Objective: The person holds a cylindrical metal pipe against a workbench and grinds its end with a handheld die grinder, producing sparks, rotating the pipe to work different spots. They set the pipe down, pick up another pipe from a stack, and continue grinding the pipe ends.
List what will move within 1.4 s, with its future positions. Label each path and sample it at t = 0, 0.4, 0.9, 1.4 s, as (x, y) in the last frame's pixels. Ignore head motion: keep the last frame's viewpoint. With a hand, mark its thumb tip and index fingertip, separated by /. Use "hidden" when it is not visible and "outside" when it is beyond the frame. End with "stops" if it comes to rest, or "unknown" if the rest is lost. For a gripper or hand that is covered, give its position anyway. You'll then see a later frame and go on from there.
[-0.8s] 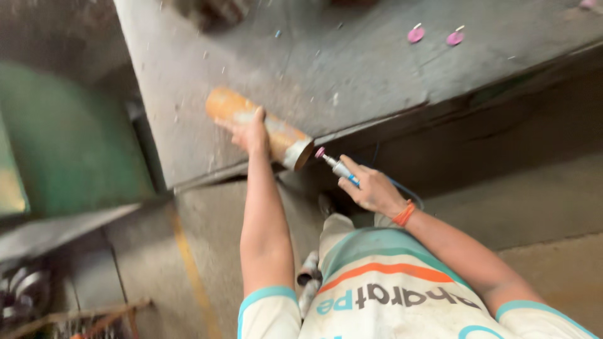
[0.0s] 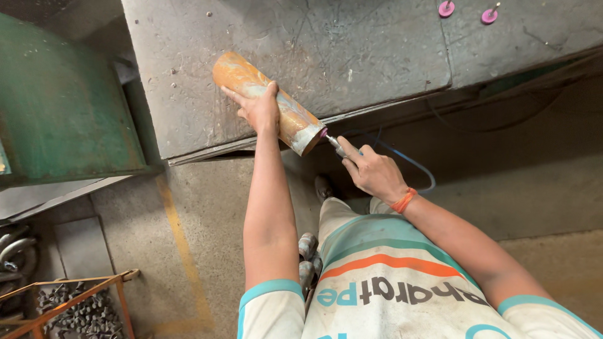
handheld die grinder with pink bit: (346, 153) (346, 157) (339, 163) (336, 170)
right hand: (345, 163)/(341, 137) (343, 165)/(339, 139) (339, 169)/(336, 145) (334, 174)/(329, 150)

